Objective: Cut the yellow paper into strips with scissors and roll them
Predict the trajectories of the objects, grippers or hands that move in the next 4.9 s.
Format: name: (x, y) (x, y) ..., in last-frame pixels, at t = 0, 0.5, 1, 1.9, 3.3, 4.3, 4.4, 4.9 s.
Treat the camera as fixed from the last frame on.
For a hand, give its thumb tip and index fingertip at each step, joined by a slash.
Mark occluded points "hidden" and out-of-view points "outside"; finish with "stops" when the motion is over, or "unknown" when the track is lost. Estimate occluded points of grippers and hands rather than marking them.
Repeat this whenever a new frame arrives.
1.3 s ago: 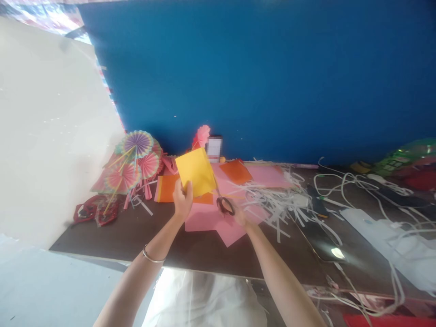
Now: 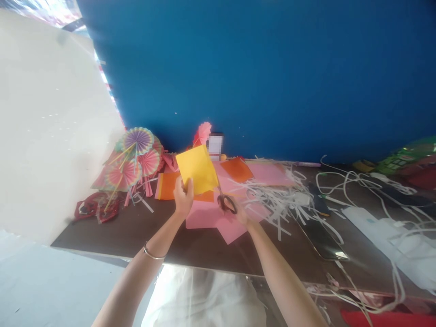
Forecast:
yellow paper sheet: (197, 170) (197, 170) (197, 170) (196, 169) (194, 168) (195, 169) (197, 170) (205, 175)
right hand: (224, 198)/(222, 207) (223, 198)/(221, 207) (223, 198)/(223, 208) (223, 197)/(227, 207) (222, 198)/(229, 205) (223, 196)/(231, 205) (223, 196)/(230, 206) (225, 193)/(225, 205)

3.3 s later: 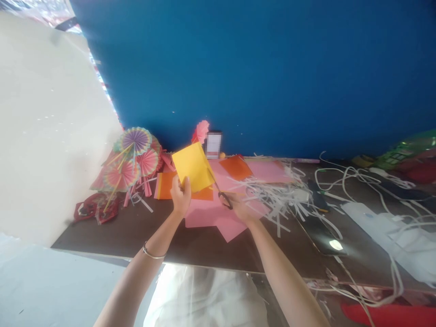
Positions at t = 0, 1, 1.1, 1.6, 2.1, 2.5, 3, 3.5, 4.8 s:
yellow paper sheet: (193, 167) (193, 167) (195, 168) (203, 174) (203, 174) (202, 174) (206, 176) (208, 178) (212, 181)
black-handled scissors: (221, 193) (221, 193) (221, 193) (226, 194) (225, 195) (224, 195) (227, 195) (227, 195) (231, 194)
left hand: (189, 179)/(185, 176) (189, 179)/(186, 175) (190, 179)/(187, 175) (197, 182)/(193, 174) (197, 182)/(193, 174) (197, 182)/(192, 173) (201, 183)/(196, 174) (202, 184)/(197, 177) (206, 187)/(203, 178)
right hand: (220, 196)/(228, 204) (222, 194)/(230, 203) (222, 194)/(229, 204) (224, 191)/(225, 203) (223, 191)/(225, 203) (222, 191)/(227, 202) (224, 190)/(225, 203) (224, 190)/(223, 198) (228, 188)/(218, 187)

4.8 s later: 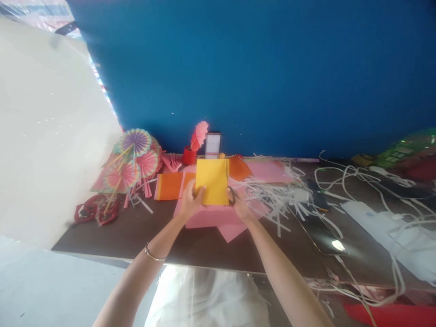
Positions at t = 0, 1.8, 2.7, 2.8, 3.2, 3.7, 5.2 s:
yellow paper sheet: (212, 182) (180, 174) (175, 179) stops
black-handled scissors: (230, 194) (250, 184) (233, 187) stops
white paper strip: hidden hidden hidden hidden (264, 186) (255, 195) (224, 176)
left hand: (206, 187)/(202, 179) (181, 181)/(173, 172) (197, 194)/(201, 188) (197, 195)/(203, 190) (198, 195)/(202, 192) (206, 193)/(212, 192) (219, 190)/(217, 186)
right hand: (227, 188)/(218, 187) (242, 180)/(242, 189) (262, 195)/(261, 191) (260, 195)/(259, 191) (277, 183)/(277, 180) (282, 181)/(282, 179) (235, 184)/(234, 182)

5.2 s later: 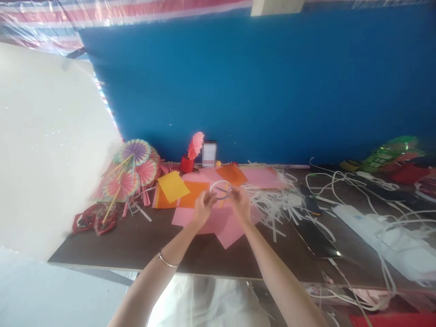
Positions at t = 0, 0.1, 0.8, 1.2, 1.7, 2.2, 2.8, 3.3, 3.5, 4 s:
white paper strip: (220, 183) (221, 183) (220, 192) (219, 186) (219, 187) (223, 196) (226, 194) (227, 193) (223, 186) (219, 189)
left hand: (216, 197)/(214, 193) (214, 196)/(213, 192) (212, 193)/(212, 189) (210, 193)/(211, 191) (211, 194)/(213, 201) (212, 195)/(211, 209) (215, 197)/(215, 208) (221, 202)/(216, 207) (219, 199)/(219, 200) (220, 201)/(221, 202)
right hand: (231, 190)/(230, 189) (229, 191)/(230, 189) (233, 189)/(229, 187) (232, 189)/(234, 199) (228, 193)/(232, 200) (233, 187)/(232, 196) (238, 186)/(236, 201) (237, 187)/(234, 204) (234, 188)/(231, 207) (229, 191)/(227, 189)

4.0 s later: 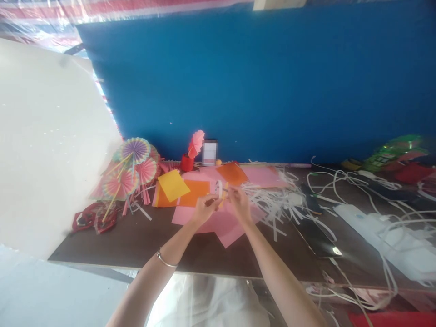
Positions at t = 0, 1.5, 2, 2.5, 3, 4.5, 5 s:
white paper strip: (220, 188) (212, 184) (214, 185) (221, 189) (248, 185) hidden hidden
left hand: (221, 200)/(222, 200) (214, 194)/(215, 194) (210, 191)/(209, 191) (213, 194)/(212, 196) unknown
right hand: (229, 190)/(228, 188) (216, 199)/(215, 191) (218, 200)/(213, 195) (222, 198)/(217, 194) (252, 184)/(250, 184) (215, 204)/(208, 204) (213, 206)/(207, 206)

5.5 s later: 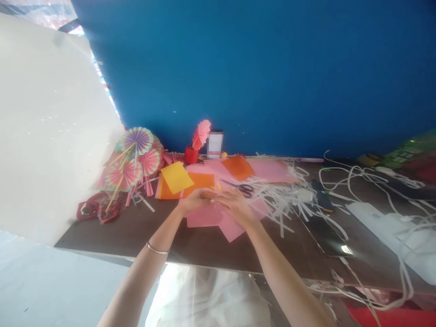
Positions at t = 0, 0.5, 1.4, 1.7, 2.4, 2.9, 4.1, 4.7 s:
right hand: (219, 201)/(211, 201) (221, 198)/(214, 197) (231, 196)/(217, 194) (230, 195)/(217, 194) (224, 195)/(217, 195) (229, 195)/(219, 195) (228, 196)/(217, 195) (224, 197)/(219, 196)

